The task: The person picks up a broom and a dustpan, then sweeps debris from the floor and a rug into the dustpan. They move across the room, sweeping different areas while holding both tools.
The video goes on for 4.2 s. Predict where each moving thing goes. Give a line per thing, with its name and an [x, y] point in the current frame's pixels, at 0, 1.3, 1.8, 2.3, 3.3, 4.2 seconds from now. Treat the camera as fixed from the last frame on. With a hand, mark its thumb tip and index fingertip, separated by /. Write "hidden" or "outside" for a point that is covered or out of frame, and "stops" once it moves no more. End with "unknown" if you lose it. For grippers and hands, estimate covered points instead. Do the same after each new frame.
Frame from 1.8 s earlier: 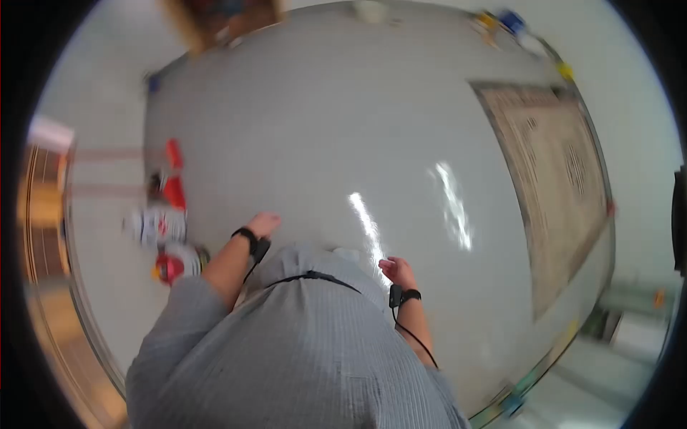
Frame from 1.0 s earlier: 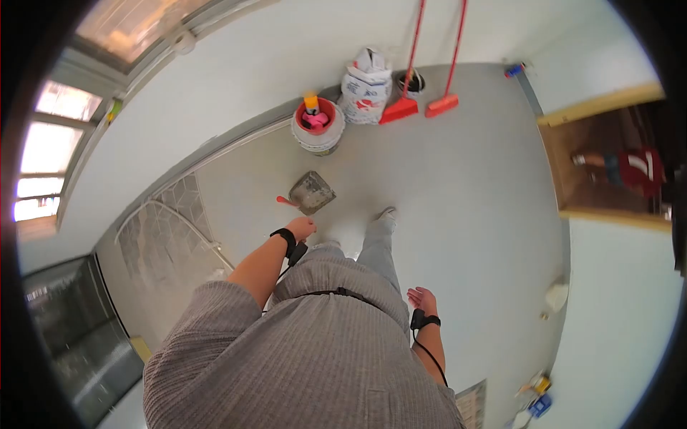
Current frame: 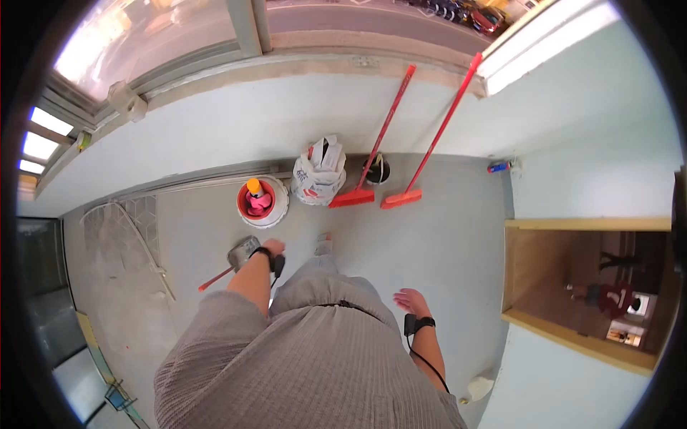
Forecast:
red long-handled broom: [435, 142] [426, 159] [403, 185] [349, 237] [314, 270] [282, 239]
left hand: [278, 256]/[278, 251] [347, 330]/[347, 330] [307, 333]/[310, 331] [330, 377]/[333, 374] [294, 327]/[285, 308] [202, 290]/[193, 286]
right hand: [401, 291]/[396, 292] [446, 126]/[446, 128] [400, 205]/[408, 208] [316, 290]/[317, 291] [299, 308]/[300, 311] [216, 309]/[216, 308]

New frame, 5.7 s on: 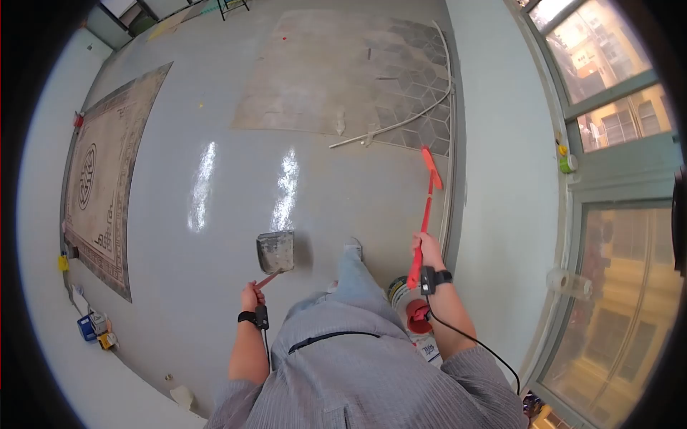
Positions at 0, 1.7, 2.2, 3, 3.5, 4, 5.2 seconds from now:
red long-handled broom: [428, 204] [361, 171] [344, 155] [236, 153] [214, 152] [245, 154] [293, 164]
gray dustpan with red handle: [276, 253] [243, 218] [238, 203] [233, 186] [184, 224] [200, 206] [207, 183]
left hand: [253, 282]/[255, 285] [194, 221]/[197, 221] [200, 201]/[203, 203] [161, 202]/[163, 203] [156, 215]/[159, 219] [152, 213]/[154, 215] [158, 187]/[159, 188]
right hand: [414, 236]/[414, 237] [329, 208]/[338, 202] [339, 224]/[344, 211] [212, 190]/[226, 186] [201, 205]/[215, 195] [228, 173]/[225, 174] [290, 176]/[287, 180]

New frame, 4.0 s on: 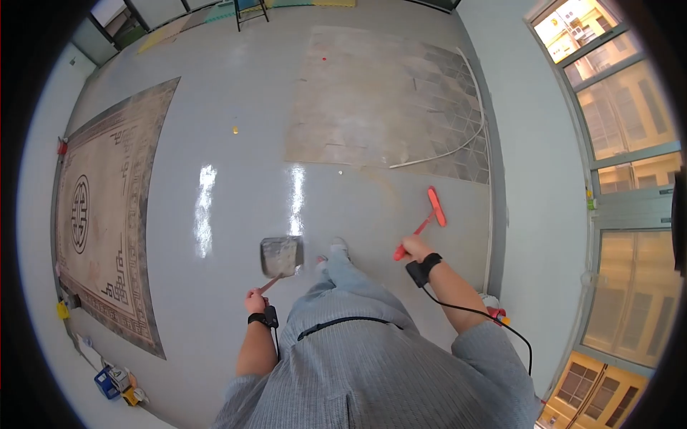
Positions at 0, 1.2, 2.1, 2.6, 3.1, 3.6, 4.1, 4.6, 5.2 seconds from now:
red long-handled broom: [424, 224] [477, 236] [368, 213] [419, 236] [486, 255] [438, 219] [398, 206] [354, 216] [356, 201]
gray dustpan with red handle: [279, 257] [297, 227] [265, 220] [275, 200] [321, 188] [321, 190] [287, 206] [252, 216] [234, 223]
left hand: [256, 287]/[258, 289] [263, 255]/[264, 256] [233, 232]/[234, 232] [247, 212]/[248, 213] [266, 207]/[266, 204] [274, 217]/[275, 216] [253, 230]/[254, 229] [224, 240]/[226, 239] [223, 244]/[224, 245]
right hand: [400, 242]/[398, 244] [475, 245]/[476, 250] [373, 239]/[374, 245] [436, 299]/[434, 294] [481, 261]/[480, 265] [412, 219]/[409, 220] [399, 213]/[397, 219] [340, 223]/[343, 226] [365, 219]/[371, 225]

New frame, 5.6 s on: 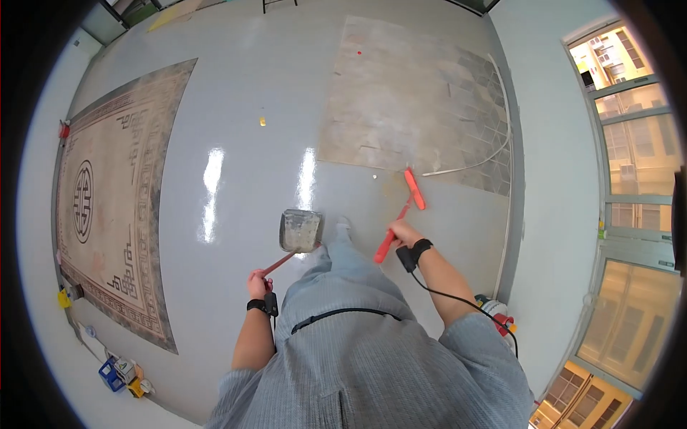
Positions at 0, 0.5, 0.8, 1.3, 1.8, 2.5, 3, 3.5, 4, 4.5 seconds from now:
red long-handled broom: [403, 212] [425, 203] [416, 200] [415, 191] [392, 221] [346, 198] [374, 239] [415, 245] [412, 244] [389, 245]
gray dustpan with red handle: [299, 233] [299, 222] [305, 200] [313, 183] [303, 202] [271, 205] [277, 227] [315, 229] [335, 223] [311, 219]
left hand: [262, 272]/[262, 270] [272, 243]/[274, 242] [272, 235]/[273, 233] [272, 232]/[273, 229] [266, 227]/[268, 225] [245, 237]/[248, 235] [250, 256]/[253, 254] [275, 252]/[278, 251] [297, 241]/[300, 241] [298, 233]/[300, 233]
right hand: [390, 226]/[392, 232] [433, 235]/[436, 239] [424, 241]/[426, 244] [440, 242]/[439, 237] [411, 279]/[414, 269] [378, 256]/[376, 243] [408, 293]/[406, 282] [433, 309]/[431, 290] [402, 285]/[403, 285] [392, 302]/[392, 299]

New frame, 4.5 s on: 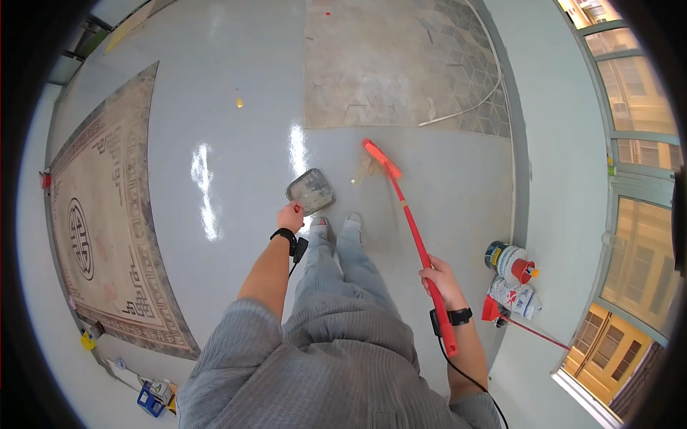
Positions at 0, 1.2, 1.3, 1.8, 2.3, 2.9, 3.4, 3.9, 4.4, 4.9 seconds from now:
red long-handled broom: [406, 206] [353, 208] [344, 215] [337, 224] [306, 239] [344, 230] [330, 240] [417, 198] [353, 213] [387, 164]
gray dustpan with red handle: [310, 192] [301, 189] [300, 190] [292, 195] [275, 205] [276, 205] [279, 205] [299, 187] [302, 180] [299, 180]
left hand: [300, 209]/[302, 209] [294, 210]/[296, 212] [293, 210]/[295, 213] [282, 216]/[286, 217] [269, 224]/[272, 225] [267, 229]/[271, 230] [270, 222]/[273, 223] [279, 212]/[282, 212] [303, 196]/[304, 198] [279, 200]/[284, 201]
right hand: [421, 271]/[420, 266] [375, 290]/[372, 270] [368, 293]/[364, 275] [389, 311]/[382, 288] [371, 309]/[360, 291] [371, 309]/[368, 288] [400, 325]/[389, 306] [414, 253]/[413, 245] [407, 288]/[397, 276] [410, 245]/[406, 226]

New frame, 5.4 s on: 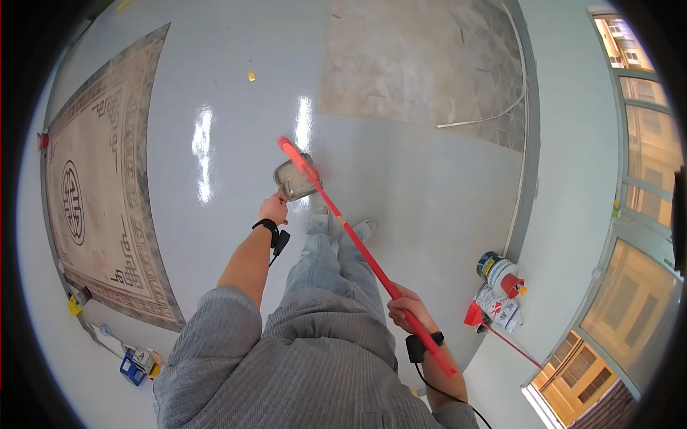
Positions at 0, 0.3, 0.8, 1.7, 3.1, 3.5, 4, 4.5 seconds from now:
red long-handled broom: [341, 220] [343, 231] [317, 237] [279, 244] [257, 24] [242, 26] outside outside
gray dustpan with red handle: [295, 179] [291, 183] [280, 196] [261, 203] [223, 125] [221, 91] [221, 73] [208, 60]
left hand: [281, 202]/[285, 203] [273, 210]/[278, 211] [270, 222]/[272, 220] [255, 229]/[257, 229] [201, 171]/[204, 169] [195, 138]/[199, 136] [188, 118]/[192, 118] [183, 108]/[187, 109]
right hand: [396, 304]/[385, 286] [405, 334]/[396, 307] [367, 316]/[359, 296] [357, 310]/[345, 290] [294, 55]/[295, 56] [298, 69]/[300, 72] [295, 23]/[299, 29] [302, 35]/[308, 37]

